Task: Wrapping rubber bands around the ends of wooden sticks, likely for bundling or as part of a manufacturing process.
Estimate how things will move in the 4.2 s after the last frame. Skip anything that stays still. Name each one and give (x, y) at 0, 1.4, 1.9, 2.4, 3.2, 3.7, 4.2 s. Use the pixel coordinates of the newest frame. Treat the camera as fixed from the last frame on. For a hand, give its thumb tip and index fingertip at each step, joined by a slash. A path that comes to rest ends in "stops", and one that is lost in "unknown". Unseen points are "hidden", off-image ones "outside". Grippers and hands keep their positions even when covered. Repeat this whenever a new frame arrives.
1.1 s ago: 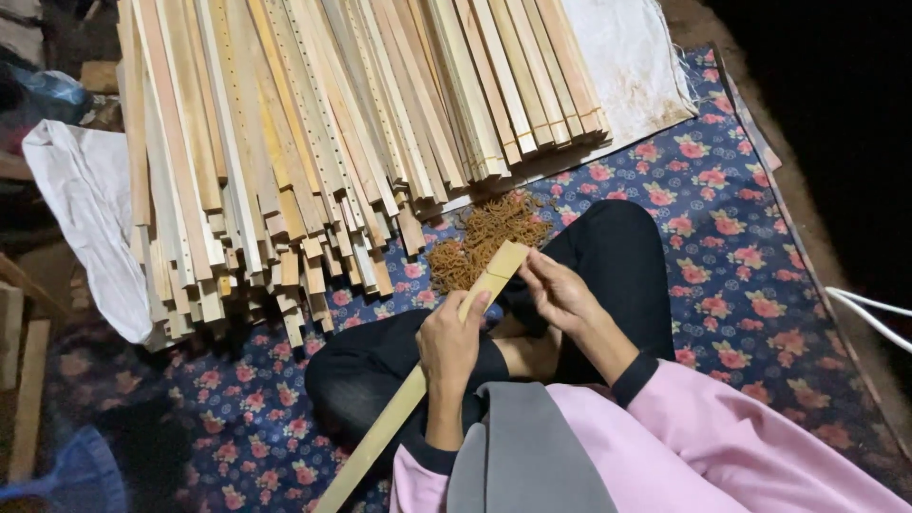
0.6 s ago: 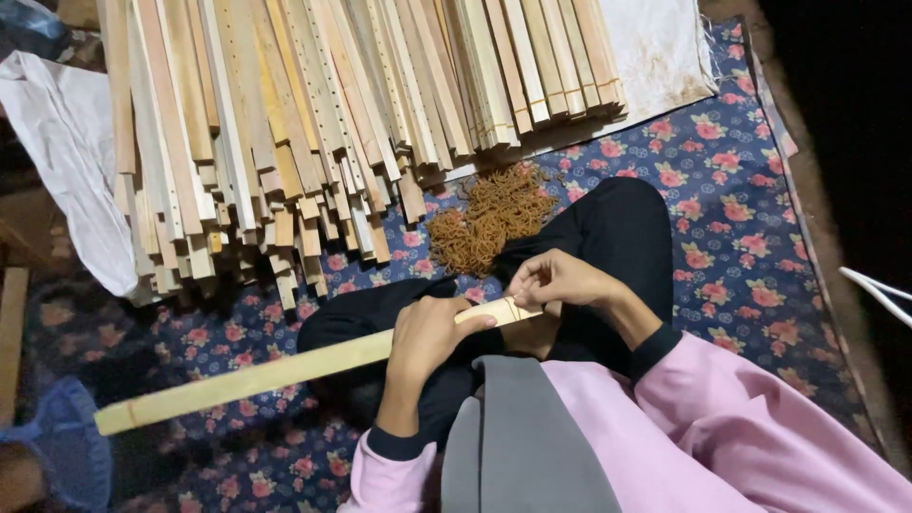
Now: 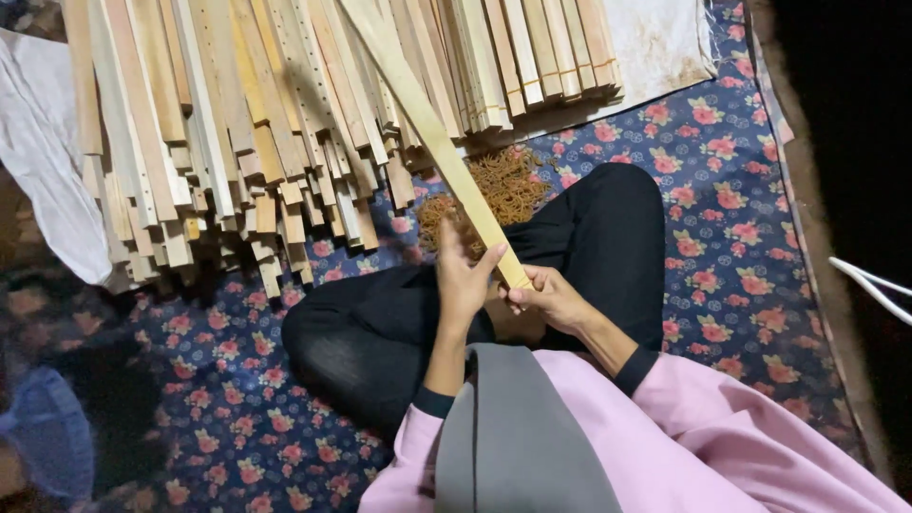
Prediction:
rubber-banded bundle of wooden sticks: (435, 143) (491, 59) outside outside (426, 9) stops
left hand: (509, 250)/(462, 212) (528, 198)/(510, 177) (509, 59)/(481, 34) (498, 64)/(482, 42) (393, 296)/(398, 291) (300, 300)/(321, 275) (273, 278)/(287, 260)
right hand: (507, 294)/(502, 288) (506, 222)/(526, 174) (497, 84)/(510, 47) (500, 36)/(506, 53) (393, 301)/(386, 288) (253, 225)/(252, 224) (203, 251)/(212, 223)

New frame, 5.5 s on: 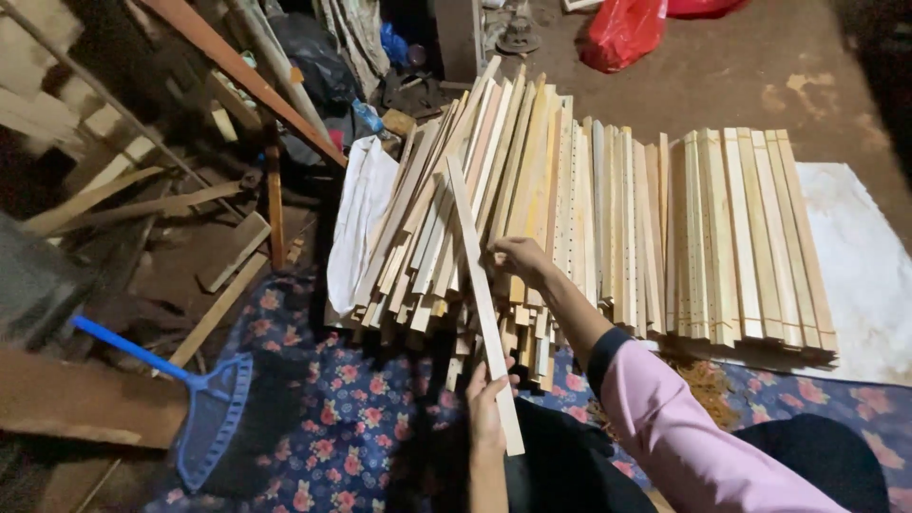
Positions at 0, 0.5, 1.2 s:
tan wooden stick: (512, 174) (522, 261) (495, 295)
left hand: (505, 383)/(502, 353) (497, 377)/(501, 365) (510, 383)/(497, 373)
right hand: (493, 248)/(487, 252) (539, 392)/(529, 362) (540, 459)/(528, 419)

